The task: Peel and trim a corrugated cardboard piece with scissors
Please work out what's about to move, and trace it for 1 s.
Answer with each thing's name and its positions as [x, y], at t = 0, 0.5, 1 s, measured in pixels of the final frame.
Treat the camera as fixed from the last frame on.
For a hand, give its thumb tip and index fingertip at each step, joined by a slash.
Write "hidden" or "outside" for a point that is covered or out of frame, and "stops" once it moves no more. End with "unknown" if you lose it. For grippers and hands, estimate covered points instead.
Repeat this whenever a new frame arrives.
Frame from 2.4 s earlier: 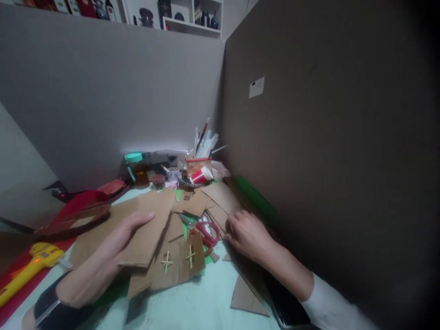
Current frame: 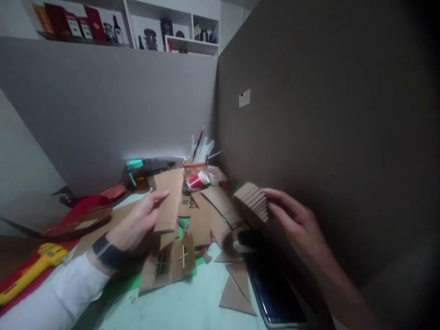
flat rectangular cardboard piece: [168, 199] [141, 207] hidden
left hand: [173, 190]/[178, 192] [143, 197]/[150, 197] unknown
right hand: [270, 201]/[259, 193] [227, 223]/[226, 217] [216, 239]/[219, 232]

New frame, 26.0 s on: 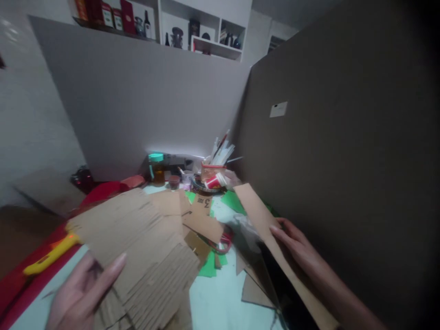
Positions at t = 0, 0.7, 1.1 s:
stack of peeled corrugated cardboard sheets: [137, 257] [156, 262] [169, 257]
long plain cardboard strip: [275, 243] [263, 255] [271, 229]
left hand: [127, 247]/[120, 234] [139, 255]/[134, 233] [155, 250]/[150, 231]
right hand: [272, 224]/[269, 223] [271, 260]/[269, 250] [267, 212]/[271, 210]

